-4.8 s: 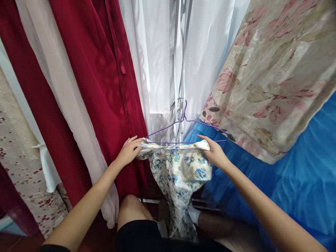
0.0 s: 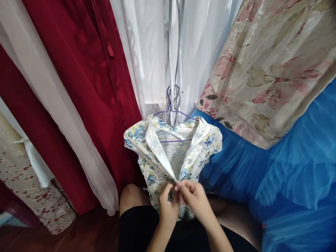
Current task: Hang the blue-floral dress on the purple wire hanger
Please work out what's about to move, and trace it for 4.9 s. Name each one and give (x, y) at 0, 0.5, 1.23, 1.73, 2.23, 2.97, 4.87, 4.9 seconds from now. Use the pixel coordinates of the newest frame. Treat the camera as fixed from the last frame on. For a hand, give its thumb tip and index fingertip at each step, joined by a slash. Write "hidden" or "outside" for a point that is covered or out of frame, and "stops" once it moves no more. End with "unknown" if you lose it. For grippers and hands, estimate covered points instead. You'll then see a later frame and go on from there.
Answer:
blue-floral dress: (172, 165) (173, 165) (173, 167) (171, 155) (186, 174) (198, 197) (177, 165) (177, 165)
left hand: (178, 190)/(179, 195) (172, 192)/(172, 194) (172, 126)/(175, 126) (122, 132)/(124, 130) (163, 165)/(166, 167) (178, 200)/(174, 198) (144, 118)/(143, 120) (144, 119)/(144, 121)
right hand: (179, 181)/(177, 192) (176, 122)/(171, 130) (176, 130)/(175, 138) (170, 161)/(171, 169) (206, 172)/(203, 172) (212, 178)/(219, 182) (211, 128)/(200, 134) (211, 128)/(200, 134)

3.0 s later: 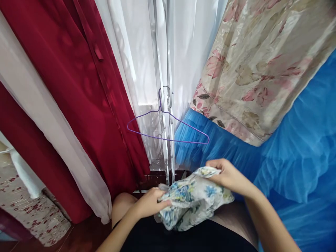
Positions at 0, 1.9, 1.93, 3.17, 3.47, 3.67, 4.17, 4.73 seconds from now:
blue-floral dress: (192, 198) (171, 167) (170, 167) (130, 199) (171, 166) (167, 166) (173, 162) (177, 163)
purple wire hanger: (164, 123) (164, 123) (164, 123) (152, 154) (183, 115) (169, 113) (175, 121) (175, 121)
left hand: (172, 202)/(168, 201) (135, 121)/(135, 123) (135, 122)/(136, 124) (171, 145)/(170, 141) unknown
right hand: (205, 178)/(211, 182) (203, 127)/(192, 134) (203, 127)/(192, 134) (188, 167)/(186, 139) (208, 141)/(213, 118) (200, 139)/(201, 114) (185, 185)/(182, 192) (190, 183)/(192, 200)

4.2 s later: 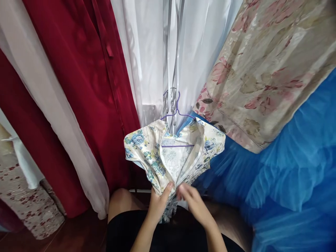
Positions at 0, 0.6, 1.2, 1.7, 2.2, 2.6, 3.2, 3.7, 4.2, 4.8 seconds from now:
left hand: (170, 183)/(168, 175) (142, 175)/(145, 173) (181, 190)/(181, 188) (179, 193)/(181, 193) (182, 194)/(183, 195) (182, 193)/(182, 195) (179, 194)/(180, 197) (173, 188)/(173, 190) (170, 179)/(170, 180) (176, 127)/(178, 127)
right hand: (184, 185)/(181, 192) (189, 184)/(190, 200) (185, 186)/(183, 200) (183, 190)/(177, 202) (187, 186)/(181, 197) (187, 184)/(182, 194) (188, 169)/(183, 177) (187, 127)/(182, 135) (186, 128)/(177, 136) (178, 139)/(174, 148)

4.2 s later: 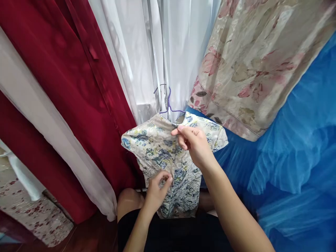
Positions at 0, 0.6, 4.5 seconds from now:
blue-floral dress: (172, 162) (172, 164) (167, 171)
left hand: (170, 177)/(171, 178) (168, 125)/(170, 125) (131, 149)/(134, 148)
right hand: (178, 125)/(171, 134) (173, 136)/(170, 147) (190, 153)/(190, 143)

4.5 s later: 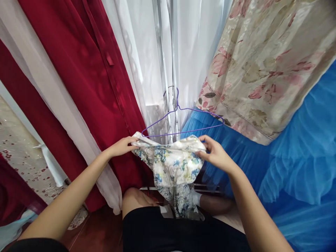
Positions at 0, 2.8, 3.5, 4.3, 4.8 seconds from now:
blue-floral dress: (173, 169) hidden (162, 164) (167, 159) (170, 157)
purple wire hanger: (180, 118) hidden (170, 121) (165, 121) (165, 121)
right hand: (196, 153)/(197, 143) (212, 193)/(189, 200) (184, 176)/(184, 184) (181, 176)/(181, 186) (167, 119)/(164, 125)

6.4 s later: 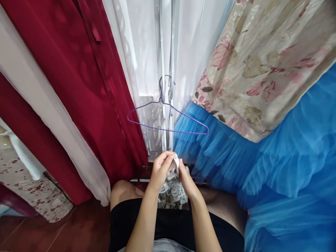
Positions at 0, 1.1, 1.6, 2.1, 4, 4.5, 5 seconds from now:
blue-floral dress: (172, 183) (165, 161) (161, 149) (163, 152) (165, 151) (171, 165) (169, 158)
purple wire hanger: (164, 113) (164, 113) (164, 113) (164, 113) (182, 102) (173, 114) (173, 113)
left hand: (170, 155)/(173, 157) (147, 142)/(138, 150) (119, 113)/(124, 113) (135, 110)/(134, 109) unknown

